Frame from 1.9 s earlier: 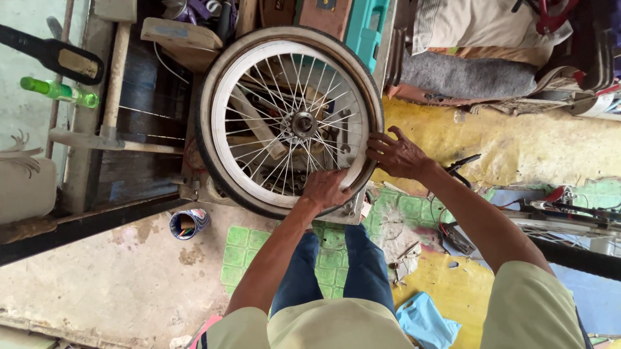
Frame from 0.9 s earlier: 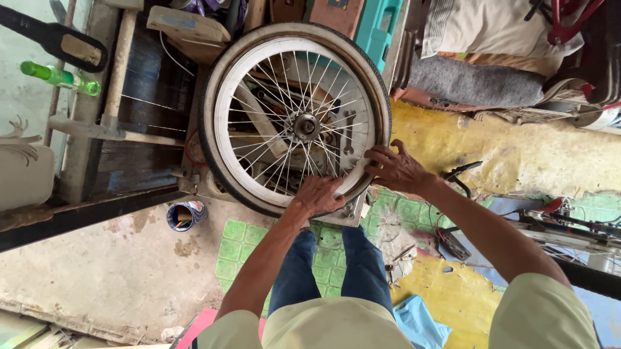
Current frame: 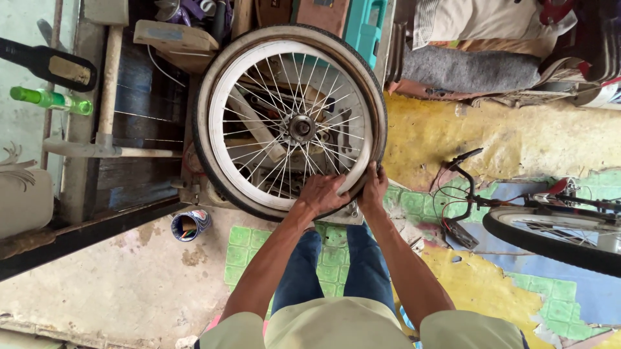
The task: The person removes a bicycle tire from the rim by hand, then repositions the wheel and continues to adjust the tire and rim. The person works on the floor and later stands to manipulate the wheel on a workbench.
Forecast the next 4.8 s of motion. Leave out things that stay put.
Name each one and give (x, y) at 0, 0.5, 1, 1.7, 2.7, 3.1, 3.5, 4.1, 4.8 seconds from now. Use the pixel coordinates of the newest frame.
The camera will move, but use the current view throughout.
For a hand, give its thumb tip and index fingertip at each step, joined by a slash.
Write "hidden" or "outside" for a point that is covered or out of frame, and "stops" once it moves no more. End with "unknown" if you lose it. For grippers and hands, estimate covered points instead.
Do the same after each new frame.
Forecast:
white-rimmed bicycle wheel with black tire: (292, 124) (295, 125) (300, 126) (302, 129) (299, 132) (299, 131) (302, 131) stops
left hand: (347, 193)/(344, 178) (350, 192)/(345, 177) (306, 148)/(295, 144) (229, 88)/(221, 95) (234, 91)/(197, 82) (220, 138)/(185, 132) (240, 163)/(225, 162) (240, 137)/(225, 135) (247, 133)/(226, 121)
right hand: (375, 157)/(370, 155) (378, 155)/(369, 153) (381, 135)/(375, 137) (380, 126)/(378, 128) (375, 125)/(377, 124) (372, 150)/(372, 148) (365, 170)/(371, 173) (364, 147)/(369, 151) (358, 160)/(363, 165)

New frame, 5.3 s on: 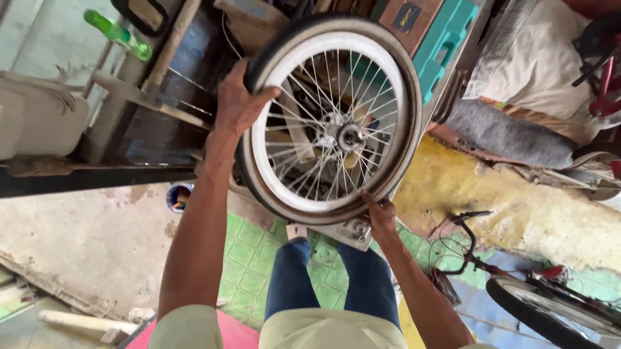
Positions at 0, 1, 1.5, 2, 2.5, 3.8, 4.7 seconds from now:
left hand: (281, 88)/(258, 61) (344, 222)/(347, 205) (349, 225)/(347, 207) (351, 221)/(348, 211) (352, 221)/(349, 210) (312, 203)/(301, 198) (311, 206)/(308, 202)
right hand: (365, 191)/(364, 197) (374, 211)/(374, 193) (375, 208)/(371, 196) (375, 206)/(373, 196) (375, 205)/(373, 194) (339, 228)/(332, 206) (328, 223)/(324, 209)

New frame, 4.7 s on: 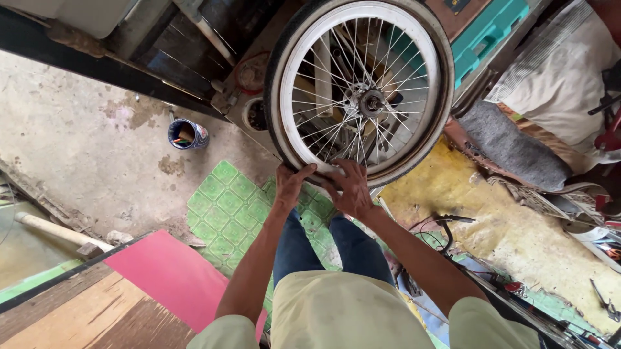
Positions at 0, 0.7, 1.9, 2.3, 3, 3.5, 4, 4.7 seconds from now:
left hand: (314, 166)/(311, 162) (317, 170)/(313, 160) (336, 175)/(334, 172) stops
right hand: (326, 186)/(327, 171) (323, 180)/(326, 155) (358, 190)/(359, 179) (358, 195)/(361, 186) (346, 194)/(345, 181) (346, 196)/(343, 178) (338, 185)/(333, 163) (342, 186)/(339, 165)

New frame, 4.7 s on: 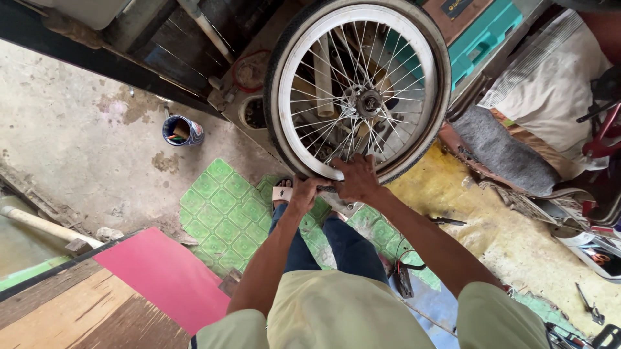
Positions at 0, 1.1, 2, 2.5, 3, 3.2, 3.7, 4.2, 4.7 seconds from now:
left hand: (331, 175)/(328, 172) (324, 168)/(316, 164) (321, 169)/(316, 169) (314, 171)/(300, 172) (290, 151)/(275, 147) (281, 145)/(271, 140) (304, 161)/(295, 157) (289, 136)/(272, 135) (285, 100)/(276, 95)
right hand: (337, 186)/(334, 165) (362, 194)/(363, 175) (361, 195)/(361, 176) (400, 155)/(405, 157) (405, 141)/(408, 140) (399, 148)/(403, 147) (427, 108)/(432, 113) (431, 96)/(433, 102) (429, 91)/(426, 103)

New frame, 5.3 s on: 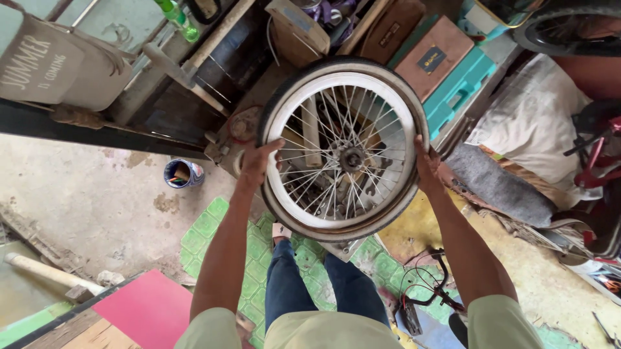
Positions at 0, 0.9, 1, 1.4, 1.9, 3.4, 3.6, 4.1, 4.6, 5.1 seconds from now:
white-rimmed bicycle wheel with black tire: (343, 150) (341, 155) (341, 156) (340, 156) (340, 157) (339, 154) (338, 156) (335, 165) (310, 214) (217, 256)
left hand: (283, 144)/(281, 142) (287, 115)/(282, 113) (285, 117)/(280, 114) (283, 121)/(276, 117) (301, 110)/(288, 105) (356, 98)/(358, 51) (351, 101)/(356, 54) (340, 119)/(342, 61) (298, 188)/(291, 151) (179, 242)/(163, 213)
right hand: (418, 133)/(413, 135) (421, 134)/(417, 137) (421, 137)/(418, 139) (422, 130)/(417, 136) (410, 116)/(412, 119) (414, 129)/(417, 137) (413, 132)/(418, 139) (422, 154)/(428, 157) (395, 213)/(406, 193) (287, 231)/(290, 208)

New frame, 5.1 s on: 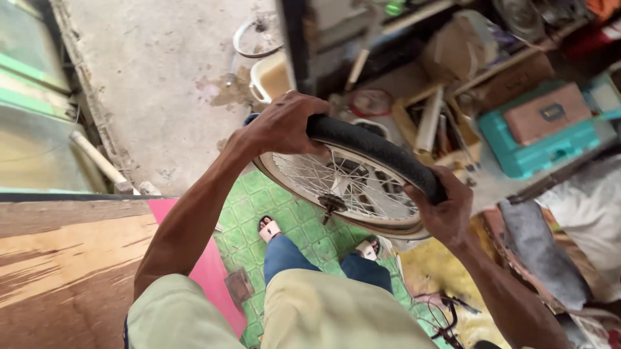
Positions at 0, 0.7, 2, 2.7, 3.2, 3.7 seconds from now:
white-rimmed bicycle wheel with black tire: (342, 182) (186, 68) outside (164, 26) (181, 27) (188, 28)
left hand: (323, 155)/(322, 127) (162, 51)/(149, 29) outside (153, 19)/(151, 9) (173, 8)/outside (184, 6)/outside
right hand: (407, 187)/(418, 169) (224, 47)/(228, 27) outside (182, 19)/(187, 14) (195, 10)/(199, 1) (194, 3)/outside

